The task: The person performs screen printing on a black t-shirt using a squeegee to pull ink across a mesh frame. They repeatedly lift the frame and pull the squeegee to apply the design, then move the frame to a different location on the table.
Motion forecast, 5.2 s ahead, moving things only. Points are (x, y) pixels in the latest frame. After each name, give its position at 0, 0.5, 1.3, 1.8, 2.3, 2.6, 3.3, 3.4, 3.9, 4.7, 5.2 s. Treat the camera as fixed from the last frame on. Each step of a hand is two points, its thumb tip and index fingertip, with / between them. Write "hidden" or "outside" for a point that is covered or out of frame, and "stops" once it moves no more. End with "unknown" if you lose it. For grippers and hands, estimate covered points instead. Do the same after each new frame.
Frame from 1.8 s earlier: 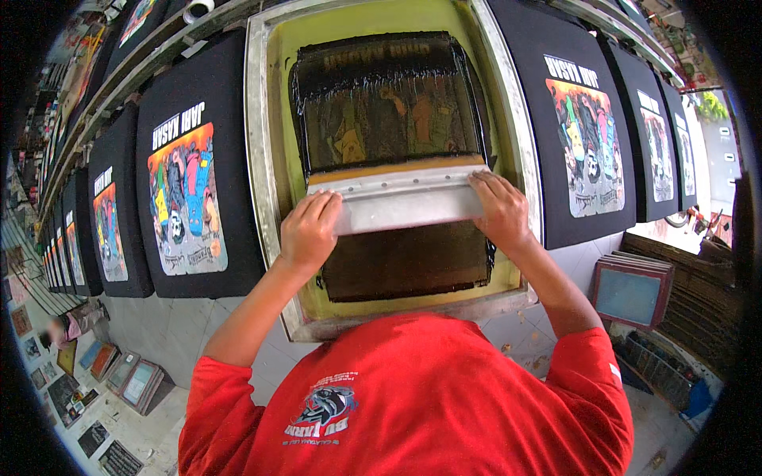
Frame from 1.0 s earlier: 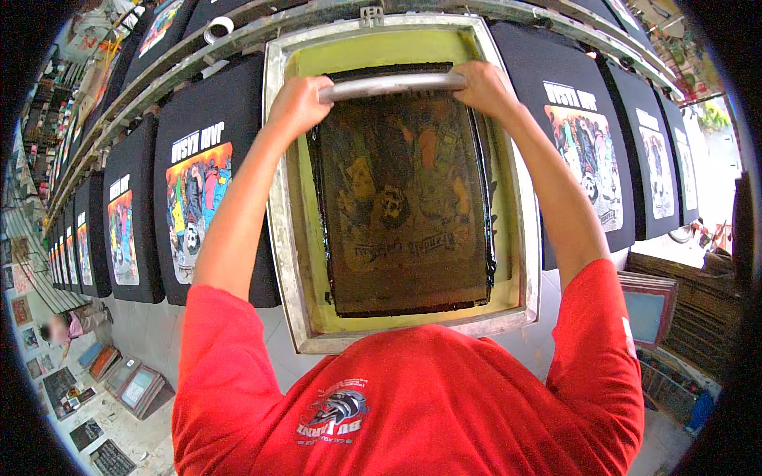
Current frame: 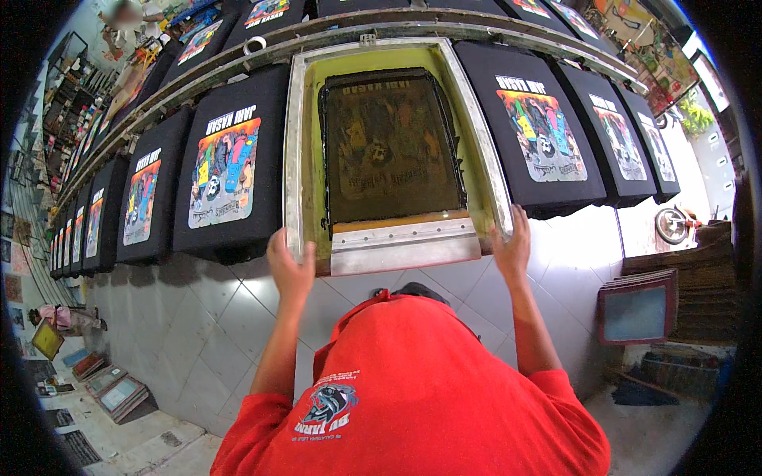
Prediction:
inked yellow mesh screen frame: (391, 148) (373, 147) (223, 182) (239, 173) (264, 172) (263, 171) (263, 167) (263, 167) (277, 152) (251, 176) (242, 177)
left hand: (313, 245)/(291, 232) (263, 240)/(271, 253) (158, 257)/(169, 266) (176, 252)/(184, 261) (177, 245)/(187, 256) (173, 251)/(182, 255) (172, 255)/(180, 260) (171, 254)/(180, 259) (171, 252)/(180, 259) (172, 264)/(180, 269) (171, 263)/(179, 267)
right hand: (487, 230)/(504, 211) (510, 209)/(506, 223) (317, 232)/(330, 242) (338, 227)/(349, 232) (379, 224)/(390, 207) (373, 223)/(384, 206) (359, 224)/(367, 204) (354, 222)/(361, 202) (357, 210)/(361, 188) (347, 228)/(352, 234) (306, 246)/(325, 235)

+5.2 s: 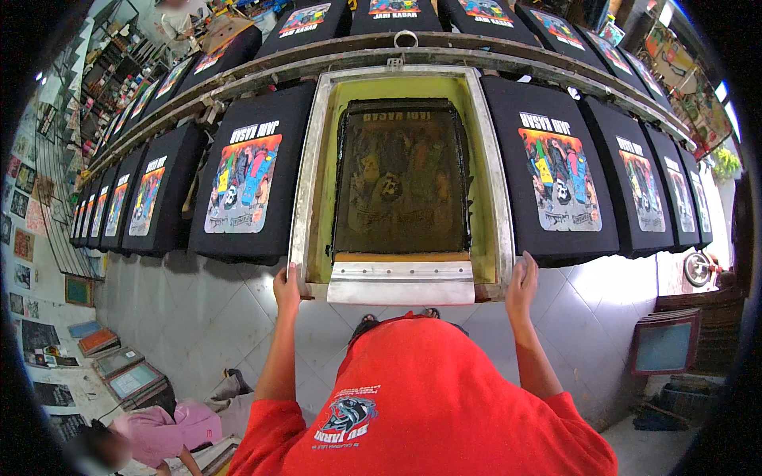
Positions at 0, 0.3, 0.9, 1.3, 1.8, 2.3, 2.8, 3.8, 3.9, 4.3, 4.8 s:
aluminium-handled squeegee: (401, 280) (397, 282) (396, 264) (404, 253) (401, 101) (400, 128) (402, 242) (404, 272) (403, 282) (399, 289) (402, 279)
left hand: (291, 264)/(294, 269) (290, 265)/(294, 270) (297, 267)/(297, 269) (346, 267)/(348, 247) (352, 107)/(355, 99) (353, 138)/(352, 128) (347, 251)/(347, 237) (338, 282)/(347, 267) (336, 284)/(345, 272) (339, 290)/(345, 278) (341, 282)/(348, 269)
right hand: (511, 267)/(518, 258) (453, 311)/(455, 285) (461, 285)/(465, 261) (464, 267)/(463, 247) (451, 109)/(448, 94) (451, 137)/(455, 124) (459, 250)/(465, 237) (461, 291)/(462, 267) (460, 297)/(461, 272) (462, 291)/(459, 278) (464, 290)/(462, 269)

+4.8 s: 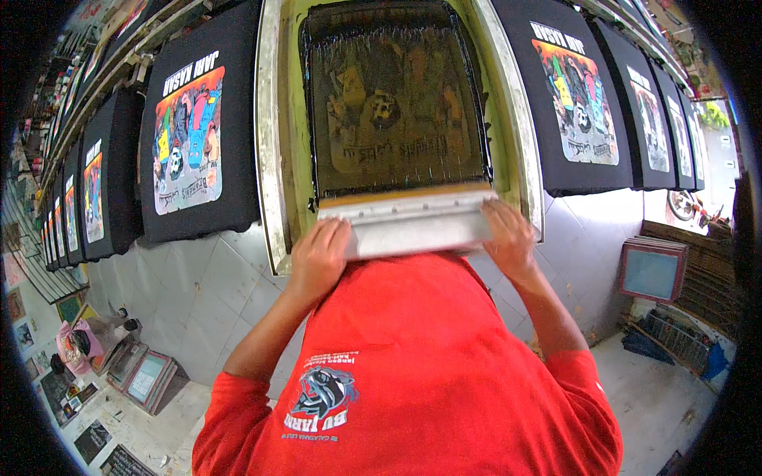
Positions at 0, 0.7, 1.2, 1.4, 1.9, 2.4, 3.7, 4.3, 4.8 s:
aluminium-handled squeegee: (412, 225) (409, 172) (388, 44) (382, 18) (406, 121) (409, 204) (269, 229) stops
inked yellow mesh screen frame: (396, 107) (396, 107) (396, 107) (396, 107) (396, 107) (396, 107) (206, 146) (193, 151) (202, 145)
left hand: (337, 242)/(344, 225) (332, 164)/(339, 148) (325, 41)/(328, 27) (328, 15)/(324, 6) (320, 133)/(330, 110) (365, 264)/(350, 231) (142, 258)/(155, 257) (138, 246)/(151, 246) (148, 239)/(161, 240)
right hand: (486, 232)/(484, 208) (483, 165)/(475, 133) (450, 36)/(444, 16) (445, 9)/outside (492, 128)/(486, 101) (472, 244)/(486, 214) (337, 223)/(364, 220) (296, 215)/(323, 215) (315, 208)/(334, 207)

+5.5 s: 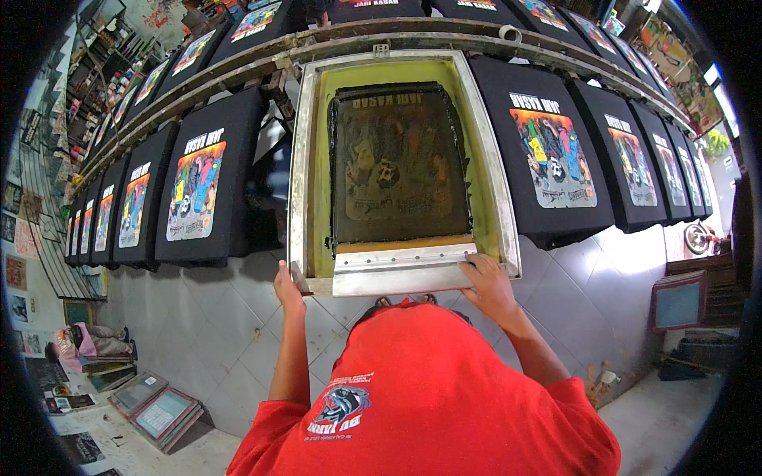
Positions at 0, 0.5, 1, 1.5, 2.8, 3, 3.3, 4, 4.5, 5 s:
aluminium-handled squeegee: (405, 268) (413, 265) (392, 106) (394, 148) (411, 284) (411, 296) (410, 290) (407, 271) (399, 174) (388, 98)
left hand: (280, 261)/(296, 265) (346, 269)/(350, 244) (340, 102)/(346, 93) (335, 152)/(333, 141) (344, 278)/(347, 266) (344, 280)/(347, 269) (342, 280)/(346, 265) (343, 264)/(348, 248) (344, 162)/(347, 152) (342, 101)/(342, 94)
right hand: (462, 290)/(464, 266) (466, 259)/(462, 236) (438, 101)/(431, 86) (448, 142)/(450, 129) (463, 281)/(459, 258) (463, 278)/(457, 262) (466, 279)/(460, 258) (462, 262)/(456, 241) (449, 161)/(440, 141) (431, 95)/(434, 85)

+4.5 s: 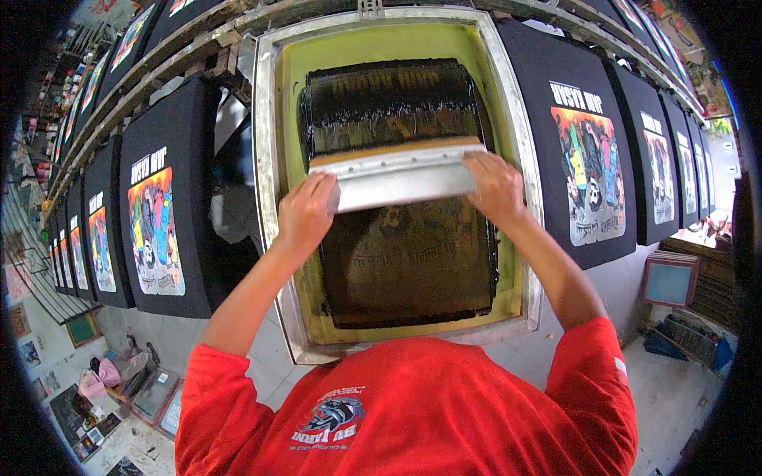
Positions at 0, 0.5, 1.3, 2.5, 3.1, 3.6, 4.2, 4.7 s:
aluminium-handled squeegee: (399, 175) (382, 72) (416, 308) (189, 330) stops
inked yellow mesh screen frame: (395, 190) (395, 190) (395, 190) (278, 214) (177, 246) (177, 228) (189, 219) (193, 215)
left hand: (330, 192)/(332, 178) (318, 96)/(317, 84) (366, 351)/(360, 332) (194, 328)/(207, 324) (139, 331)/(149, 328) (132, 310)/(144, 308) (136, 303)/(147, 306) (138, 298)/(149, 297)
right hand: (473, 182)/(464, 158) (452, 83)/(455, 67) (463, 341)/(478, 318) (456, 329)/(463, 313) (259, 333)/(277, 331) (255, 321)/(274, 319) (271, 314)/(288, 309) (263, 308)/(280, 311)

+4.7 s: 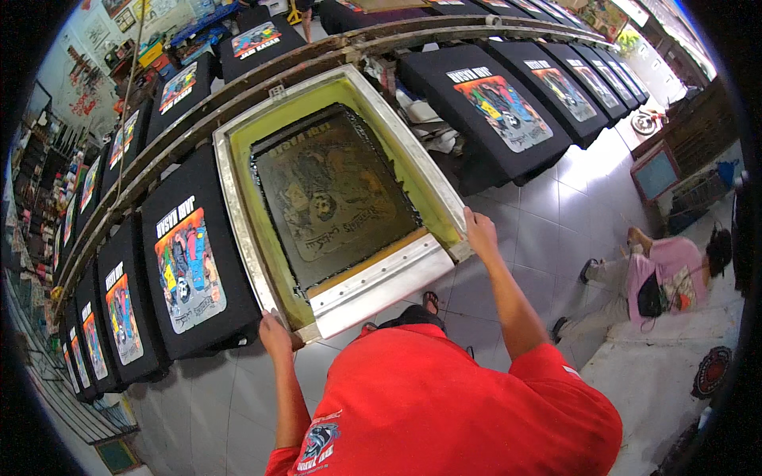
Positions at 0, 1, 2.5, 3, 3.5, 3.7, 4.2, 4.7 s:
aluminium-handled squeegee: (379, 283) (379, 283) (299, 128) (340, 203) (360, 248) (365, 254) (364, 264) (319, 167)
left hand: (262, 310)/(271, 315) (258, 325)/(264, 318) (260, 156)/(262, 143) (289, 241)/(284, 230) (305, 281)/(305, 265) (305, 294)/(306, 277) (315, 289)/(314, 278) (276, 190)/(278, 184)
right hand: (465, 210)/(468, 222) (457, 252)/(460, 226) (347, 117)/(336, 106) (396, 188)/(393, 174) (414, 229)/(407, 216) (427, 238)/(414, 220) (427, 249)/(410, 229) (374, 154)/(358, 141)

